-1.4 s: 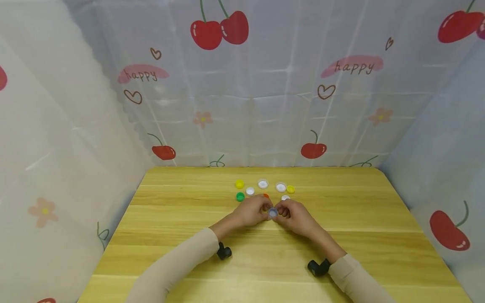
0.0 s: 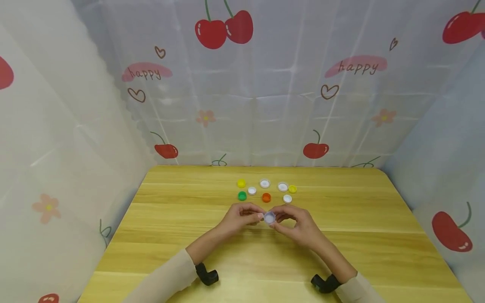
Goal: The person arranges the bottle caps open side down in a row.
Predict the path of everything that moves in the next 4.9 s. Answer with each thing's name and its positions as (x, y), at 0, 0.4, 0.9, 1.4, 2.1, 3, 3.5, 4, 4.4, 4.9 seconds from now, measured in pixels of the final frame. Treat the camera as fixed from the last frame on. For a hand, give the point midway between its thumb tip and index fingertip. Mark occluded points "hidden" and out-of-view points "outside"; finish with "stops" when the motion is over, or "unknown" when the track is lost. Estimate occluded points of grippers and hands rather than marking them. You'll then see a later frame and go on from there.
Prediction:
gray-blue bottle cap: (270, 218) (268, 221) (267, 223) (267, 221) (270, 214) (248, 222) (214, 226) (207, 227) stops
left hand: (266, 215) (266, 221) (265, 223) (265, 224) (269, 216) (248, 224) (216, 229) (210, 229) (216, 223) (238, 195)
right hand: (272, 220) (271, 222) (270, 223) (273, 223) (273, 216) (251, 225) (217, 228) (211, 229) (216, 224) (243, 195)

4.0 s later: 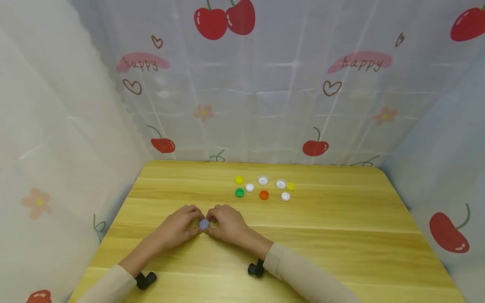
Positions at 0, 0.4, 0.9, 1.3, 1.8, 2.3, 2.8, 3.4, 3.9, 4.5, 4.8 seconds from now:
green bottle cap: (239, 193) (239, 193) (239, 193) (240, 193) (240, 193) (249, 194) (258, 210) (261, 214) (260, 218) (258, 209) (259, 213)
left hand: (207, 226) (213, 220) (236, 192) (242, 193) (242, 193) (250, 196) (258, 212) (258, 214) (257, 219) (255, 213) (257, 215)
right hand: (208, 226) (213, 221) (241, 193) (242, 193) (242, 194) (252, 196) (261, 212) (264, 216) (263, 219) (265, 212) (265, 215)

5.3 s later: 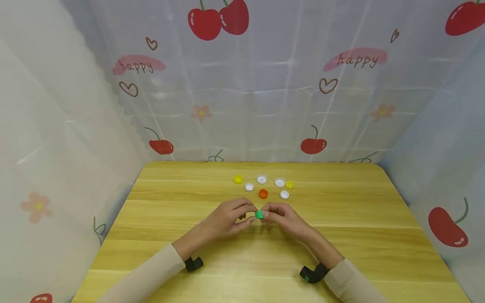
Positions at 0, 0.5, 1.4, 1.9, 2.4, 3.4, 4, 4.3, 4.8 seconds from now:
green bottle cap: (259, 215) (263, 213) (231, 225) (221, 225) stops
left hand: (259, 217) (261, 215) (232, 228) (221, 228) (223, 229) (261, 194) (264, 198) stops
right hand: (264, 216) (266, 216) (235, 227) (223, 228) (224, 228) (267, 196) stops

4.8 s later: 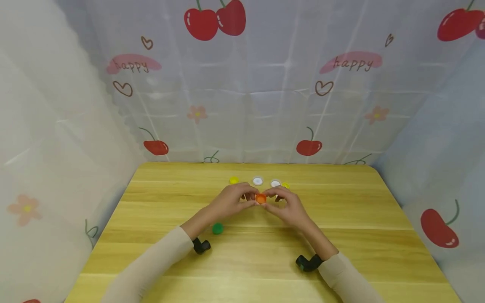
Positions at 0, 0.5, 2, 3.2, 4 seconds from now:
orange bottle cap: (261, 199) (258, 207) (257, 206) (256, 214) (237, 224)
left hand: (261, 200) (259, 210) (256, 210) (256, 216) (237, 228)
right hand: (264, 201) (264, 209) (265, 207) (259, 217) (239, 228)

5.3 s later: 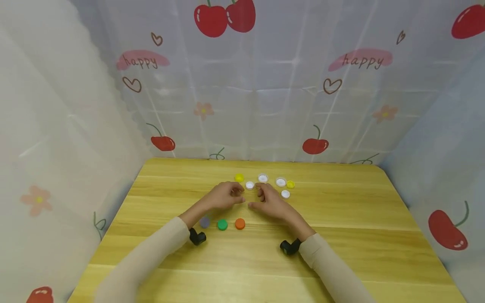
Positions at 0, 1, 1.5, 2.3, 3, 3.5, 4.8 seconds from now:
white bottle cap with printed top: (249, 184) (251, 190) (252, 194) (260, 213) (262, 218) (262, 212) (265, 214)
left hand: (247, 196) (251, 191) (254, 196) (260, 216) (259, 221) (259, 214) (264, 216)
right hand: (254, 195) (254, 192) (255, 197) (264, 216) (265, 221) (266, 214) (268, 217)

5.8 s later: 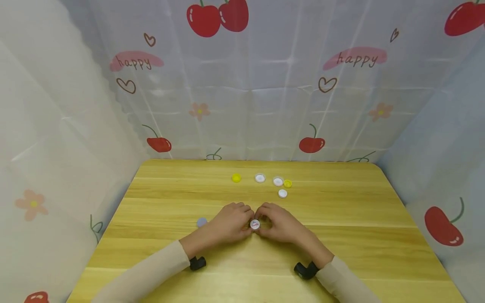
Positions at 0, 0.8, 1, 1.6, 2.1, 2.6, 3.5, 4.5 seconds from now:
yellow bottle cap: (236, 178) (236, 178) (236, 178) (236, 178) (238, 181) (241, 186) (262, 220) (263, 227)
left hand: (255, 226) (253, 220) (244, 199) (237, 179) (239, 183) (243, 187) (261, 222) (262, 227)
right hand: (257, 226) (256, 220) (253, 205) (241, 181) (240, 183) (244, 188) (266, 222) (267, 230)

